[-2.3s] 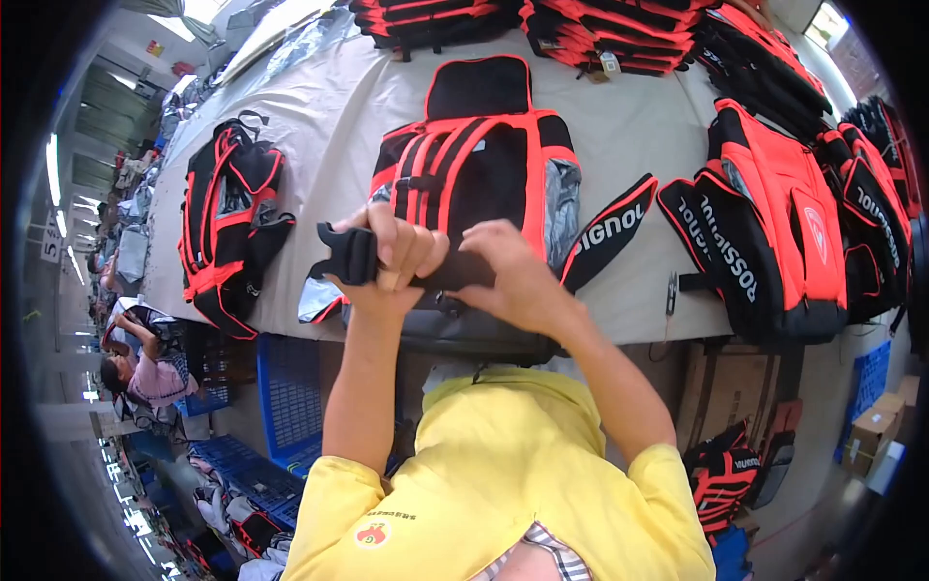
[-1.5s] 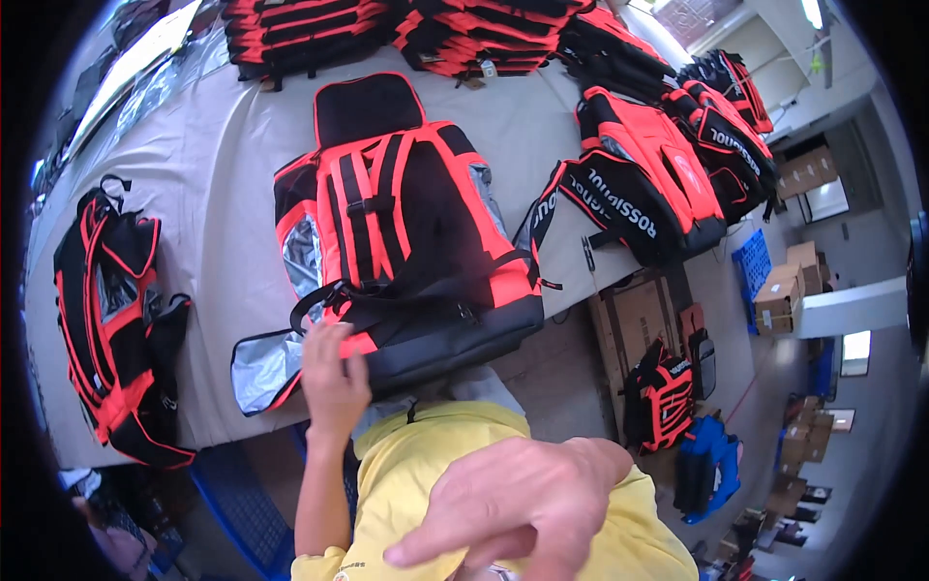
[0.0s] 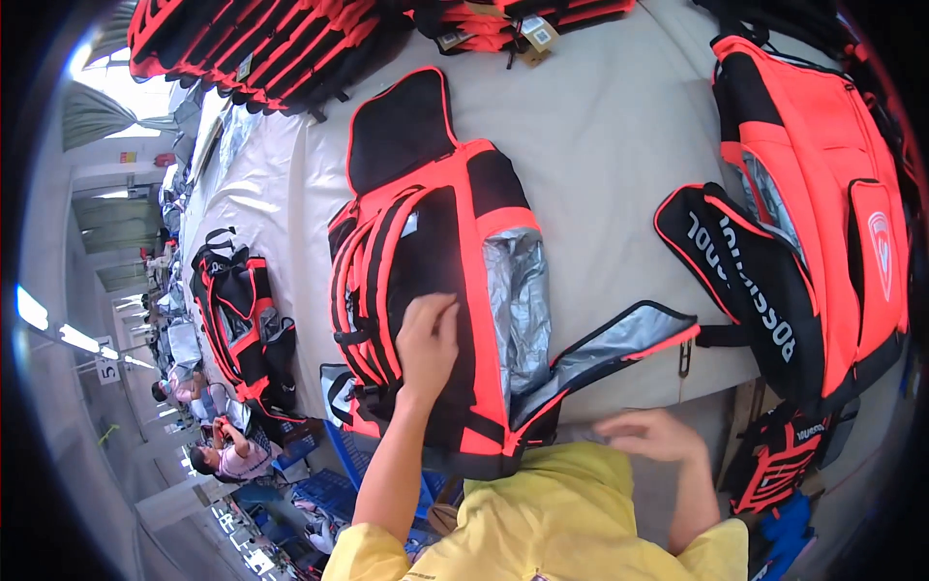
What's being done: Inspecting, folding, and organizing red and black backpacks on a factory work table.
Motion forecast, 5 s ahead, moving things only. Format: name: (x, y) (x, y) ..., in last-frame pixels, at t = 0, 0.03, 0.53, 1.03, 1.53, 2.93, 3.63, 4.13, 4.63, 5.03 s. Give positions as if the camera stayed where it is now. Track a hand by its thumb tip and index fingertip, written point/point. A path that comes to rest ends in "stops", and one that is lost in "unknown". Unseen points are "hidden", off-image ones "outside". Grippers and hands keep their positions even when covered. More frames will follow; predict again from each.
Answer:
red and black Rossignol backpack: (436, 305) (436, 304) (433, 303) (423, 305) (426, 298) (436, 293) (433, 290) (426, 289) (433, 289) (428, 283)
black thread snips: (685, 356) (685, 356) (685, 356) (694, 349) (643, 347) (509, 260) (551, 257) (525, 281) (533, 283) (537, 281)
left hand: (445, 318)/(440, 307) (457, 302)/(451, 290) (478, 254)/(476, 254) (462, 260)/(459, 256) (484, 272)/(481, 260) (484, 265)/(483, 256) (500, 293)/(497, 290) (492, 284)/(489, 276) (507, 296)/(501, 283) (501, 293)/(500, 281)
right hand: (608, 440)/(597, 420) (625, 437)/(615, 418) (655, 414)/(655, 396) (686, 368)/(701, 360) (623, 346)/(628, 341) (519, 272)/(523, 261) (559, 275)/(568, 254) (518, 288)/(537, 270) (518, 279)/(535, 291) (526, 279)/(524, 290)

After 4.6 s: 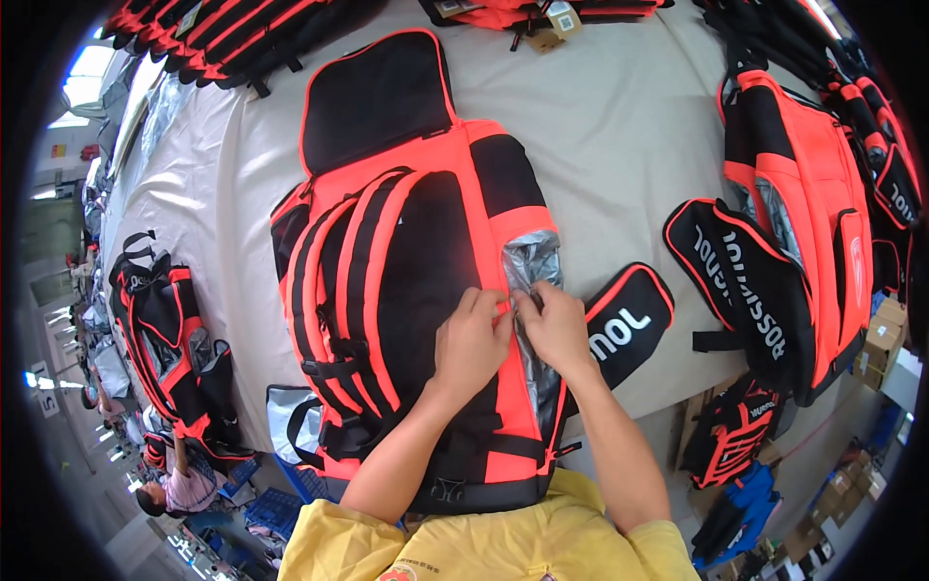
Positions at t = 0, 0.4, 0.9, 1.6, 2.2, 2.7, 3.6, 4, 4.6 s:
black thread snips: (534, 298) (545, 298) (547, 293) (548, 295) (543, 293) (545, 317) (524, 305) stops
right hand: (516, 294)/(532, 306) (527, 293)/(525, 307) (530, 290)/(529, 302) (532, 291)/(533, 301) (546, 297)/(541, 297) (543, 327)/(551, 304) (534, 322)/(540, 311) stops

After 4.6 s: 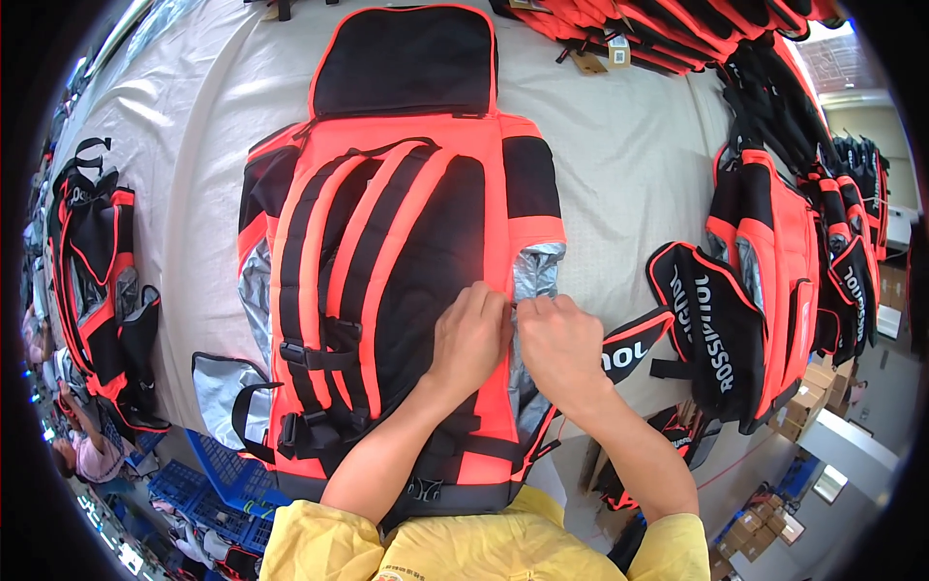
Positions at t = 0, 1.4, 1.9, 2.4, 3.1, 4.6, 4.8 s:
red and black Rossignol backpack: (401, 302) (414, 323) (411, 323) (418, 314) (404, 297) (418, 333) (420, 335)
black thread snips: (514, 305) (641, 365) stops
left hand: (501, 319)/(500, 311) (491, 335)/(485, 331) (484, 493)/(491, 466) (410, 411)/(401, 420) (519, 353)/(504, 344) (328, 485)/(338, 473) (291, 509)/(294, 500)
right hand: (532, 329)/(534, 319) (630, 369)/(633, 364) (546, 457)/(554, 431) (568, 472)/(576, 470) (588, 465)/(596, 461) (622, 421)/(630, 416) (636, 406)/(644, 401)

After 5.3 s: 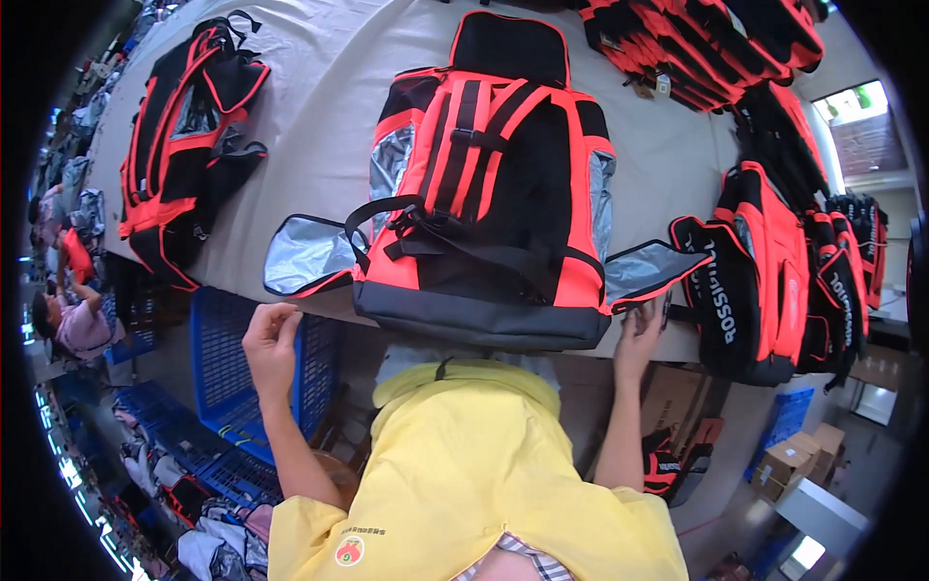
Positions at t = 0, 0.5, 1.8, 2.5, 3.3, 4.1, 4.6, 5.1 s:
red and black Rossignol backpack: (491, 203) (479, 201) (471, 202) (570, 145) (481, 182) (505, 183) (500, 179) (504, 214)
left hand: (297, 315)/(294, 312) (379, 325)/(365, 268) (389, 191)/(371, 183) (442, 228)/(436, 206) (354, 322)/(331, 287) (402, 315)/(406, 273) (421, 309)/(408, 268) (422, 313)/(410, 275)
right hand: (632, 311)/(653, 294) (532, 344)/(557, 314) (610, 322)/(595, 318) (675, 218)/(679, 191) (542, 331)/(574, 245) (540, 328)/(551, 292) (568, 268)/(575, 256) (442, 382)/(446, 375)

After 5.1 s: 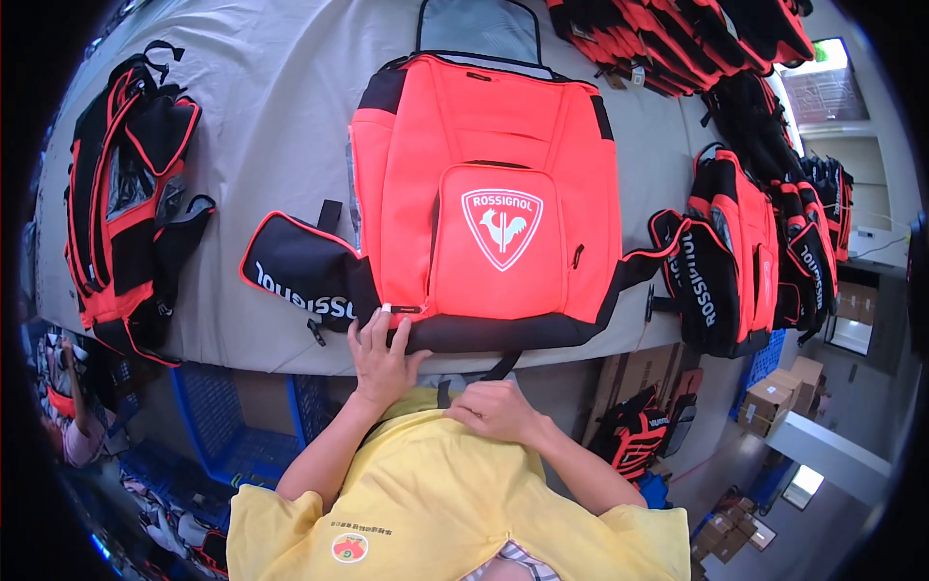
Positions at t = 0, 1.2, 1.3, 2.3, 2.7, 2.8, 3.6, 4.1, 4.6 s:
clear plastic bottle with red cap: hidden hidden hidden hidden (553, 372) (577, 400) (539, 463) (569, 410) (647, 349)
left hand: (425, 354)/(408, 321) (450, 298)/(435, 251) (447, 297)/(431, 251) (449, 327)/(442, 286) (471, 313)/(472, 274) (485, 303)/(484, 266) (504, 477)/(516, 439) (532, 436)/(540, 390) (376, 397)/(373, 391)
right hand: (462, 419)/(462, 410) (528, 401)/(519, 404) (527, 393)/(519, 396) (516, 250)/(524, 245) (547, 360)/(555, 356) (565, 397)/(574, 393) (599, 479)/(592, 452) (526, 437)/(555, 378) (619, 352)/(646, 334)

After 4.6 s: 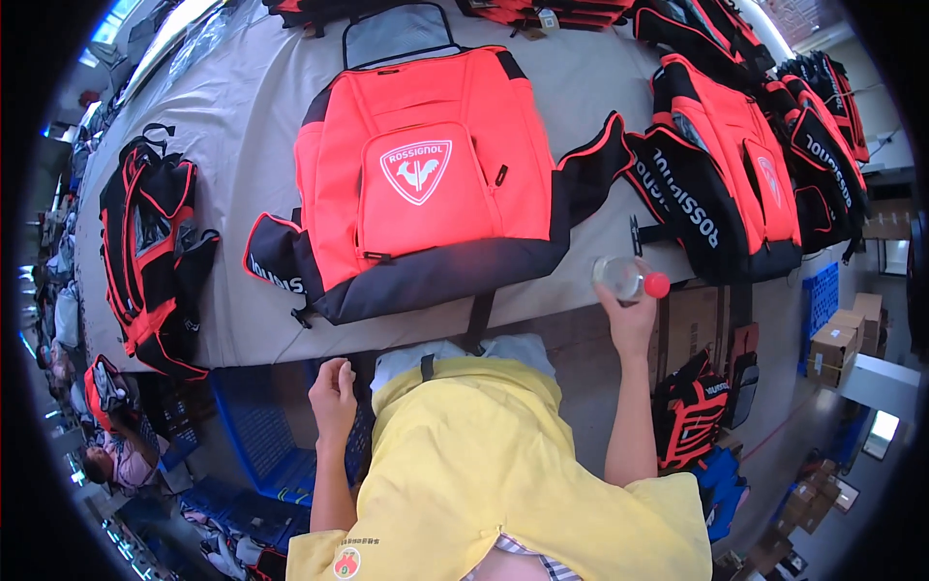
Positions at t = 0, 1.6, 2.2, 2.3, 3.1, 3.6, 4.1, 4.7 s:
clear plastic bottle with red cap: (627, 279) (623, 260) (623, 260) (623, 260) (623, 260) (623, 260) (622, 262) (414, 216)
left hand: (348, 368)/(349, 365) (363, 454)/(387, 451) (341, 431)/(347, 431) (333, 420)/(343, 422) (329, 394)/(328, 402) (358, 402)/(360, 411) (296, 324)/(294, 319) (425, 279)/(424, 259)

